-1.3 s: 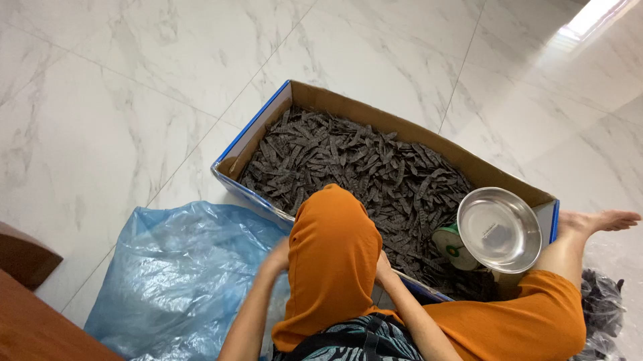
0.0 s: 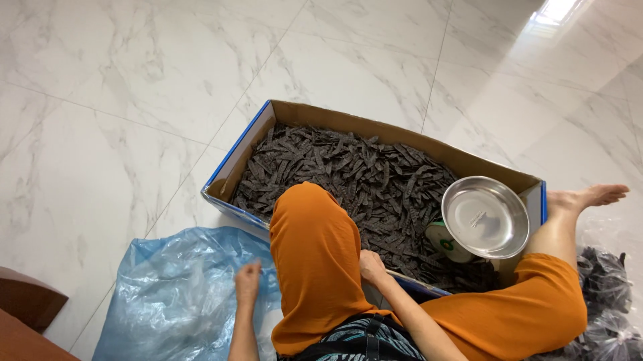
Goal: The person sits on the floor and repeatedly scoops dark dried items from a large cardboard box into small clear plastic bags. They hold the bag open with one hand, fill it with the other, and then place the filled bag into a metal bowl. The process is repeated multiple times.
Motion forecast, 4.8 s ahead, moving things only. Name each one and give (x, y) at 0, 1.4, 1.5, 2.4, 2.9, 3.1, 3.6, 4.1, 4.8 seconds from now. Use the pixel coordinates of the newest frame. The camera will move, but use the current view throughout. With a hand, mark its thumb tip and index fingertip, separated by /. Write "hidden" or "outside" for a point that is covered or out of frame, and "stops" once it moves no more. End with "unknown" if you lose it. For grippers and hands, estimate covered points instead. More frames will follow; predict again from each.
small clear plastic bag: hidden hidden hidden (242, 228) (354, 181) (363, 173) (341, 194) (320, 221) (320, 221)
left hand: (257, 258)/(256, 265) (187, 251)/(179, 249) (237, 262)/(235, 262) (234, 233)/(230, 218) (356, 163)/(360, 147) (358, 151)/(353, 151) (343, 169)/(349, 164) (290, 210)/(294, 205) (294, 224)/(294, 215)
right hand: (351, 262)/(354, 261) (362, 264)/(363, 256) (364, 264)/(366, 257) (349, 239)/(350, 227) (366, 175)/(373, 161) (376, 178)/(378, 176) (359, 199)/(356, 206) (343, 231)/(342, 209) (366, 211)/(377, 197)

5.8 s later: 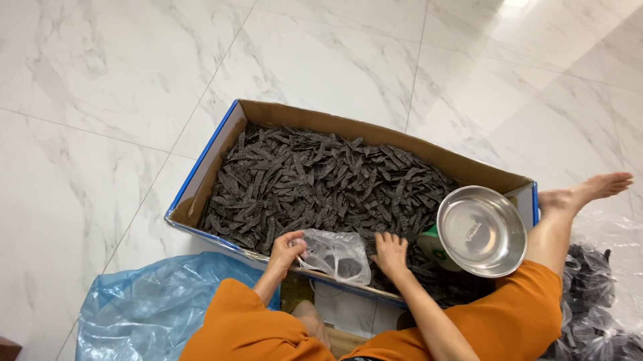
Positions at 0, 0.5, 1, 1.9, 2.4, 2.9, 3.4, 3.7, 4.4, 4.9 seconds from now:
small clear plastic bag: (335, 255) (334, 252) (333, 254) (331, 243) (327, 235) (324, 242) stops
left hand: (304, 245)/(303, 233) (307, 253)/(306, 240) (307, 253)/(306, 241) (308, 257)/(299, 223) (310, 261)/(311, 225) (305, 252)/(302, 226) stops
right hand: (373, 256)/(376, 234) (372, 245)/(373, 243) (354, 256)/(361, 245) (324, 254)/(328, 239) (320, 233)/(329, 223) (355, 243)/(352, 238) (361, 281)/(355, 259) (378, 276)/(364, 258) (361, 246)/(360, 238) (366, 267)/(371, 260)

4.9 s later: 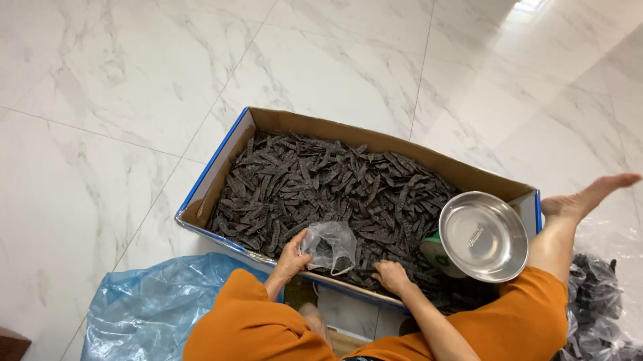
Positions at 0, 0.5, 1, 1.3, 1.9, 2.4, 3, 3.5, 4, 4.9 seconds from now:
handful of dark dried pods: hidden hidden (371, 264) (382, 225) (332, 251) hidden hidden hidden hidden hidden
left hand: (310, 256)/(307, 229) (310, 256)/(306, 229) (310, 254)/(306, 227) (312, 242)/(308, 214) (321, 271)/(325, 234) (311, 257)/(308, 230) (314, 265)/(309, 239) (315, 265)/(308, 239) (315, 265)/(309, 238) (324, 255)/(320, 224)
right hand: (372, 274)/(376, 266) (370, 289)/(370, 272) (377, 270)/(382, 265) (380, 235)/(379, 231) (327, 237)/(329, 232) (377, 245)/(381, 224) (385, 258)/(384, 253) (368, 264)/(366, 258) (370, 265)/(368, 260) (365, 239)/(363, 236)

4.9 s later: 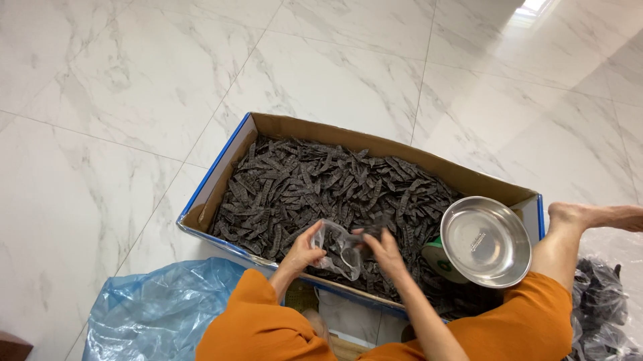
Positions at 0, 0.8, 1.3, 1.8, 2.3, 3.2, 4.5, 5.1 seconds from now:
small clear plastic bag: (337, 250) (338, 257) (336, 255) (335, 254) (331, 246) (328, 227) (322, 245) (337, 249)
handful of dark dried pods: (373, 230) (336, 256) hidden hidden hidden hidden hidden hidden
left hand: (324, 253)/(320, 221) (325, 261)/(331, 233) (315, 247)/(312, 251) (314, 228)/(315, 233) (321, 212)/(325, 212) (312, 194)/(317, 198) (314, 206)/(318, 213) (330, 244)/(329, 243)
right hand: (366, 236)/(363, 234) (327, 255)/(329, 237) (373, 254)/(372, 249) (359, 291)/(368, 269) (359, 267)/(366, 257) (362, 282)/(367, 273) (333, 247)/(330, 236) (347, 241)/(344, 232)

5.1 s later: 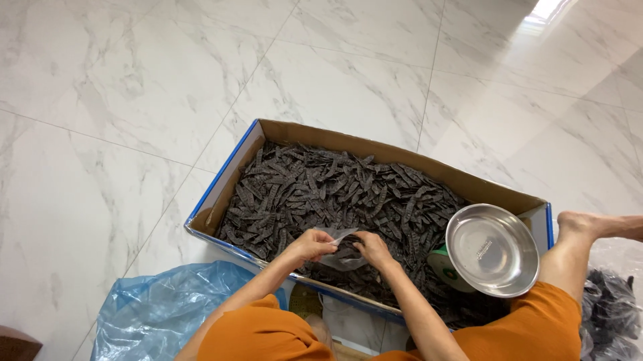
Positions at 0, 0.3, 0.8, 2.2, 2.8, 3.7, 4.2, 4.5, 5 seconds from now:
small clear plastic bag: (344, 252) (338, 267) (336, 237) (323, 199) (325, 232) (309, 248) (310, 250) (304, 258) (304, 257)
handful of dark dried pods: (349, 247) (334, 269) (344, 236) hidden hidden hidden hidden hidden hidden
left hand: (337, 247)/(335, 245) (339, 233)/(343, 230) (305, 214)/(311, 216) (303, 177)/(305, 176) (299, 205)/(301, 205) (281, 229)/(284, 232) (276, 236)/(280, 239) (264, 248)/(267, 252) (266, 243)/(268, 247)
right hand: (354, 245)/(351, 235) (335, 246)/(337, 249) (350, 245)/(359, 232) (385, 243)/(387, 237) (378, 214)/(392, 211) (379, 246)/(384, 245) (398, 190)/(398, 177) (388, 190)/(395, 184) (369, 207)/(380, 195)

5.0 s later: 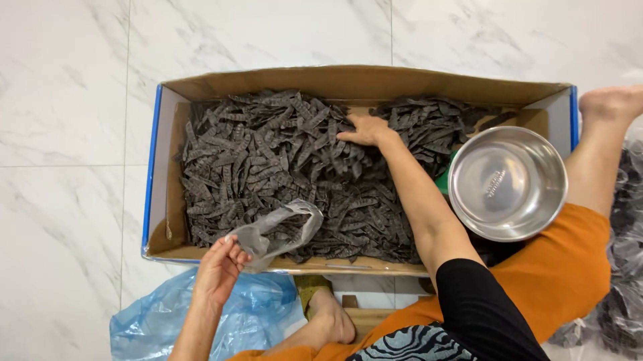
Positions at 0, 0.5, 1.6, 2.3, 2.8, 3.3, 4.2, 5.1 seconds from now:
small clear plastic bag: (280, 234) (279, 231) (304, 219) (301, 234) (298, 233) (296, 233) (307, 237) (297, 234)
handful of dark dried pods: hidden hidden hidden hidden (368, 164) (359, 164) (308, 230) hidden
left hand: (229, 238)/(234, 240) (234, 239)/(246, 234) (257, 232)/(265, 220) (248, 240)/(263, 226) (249, 237)/(262, 224) (248, 242)/(262, 228) (250, 245)/(265, 230) (244, 228)/(252, 221)
right hand: (339, 138)/(349, 113) (341, 167)/(352, 136) (355, 195)/(366, 187) (365, 224)/(374, 209) (359, 173)/(374, 175) (355, 174)/(365, 164) (325, 238)/(318, 219) (332, 208)/(337, 200)

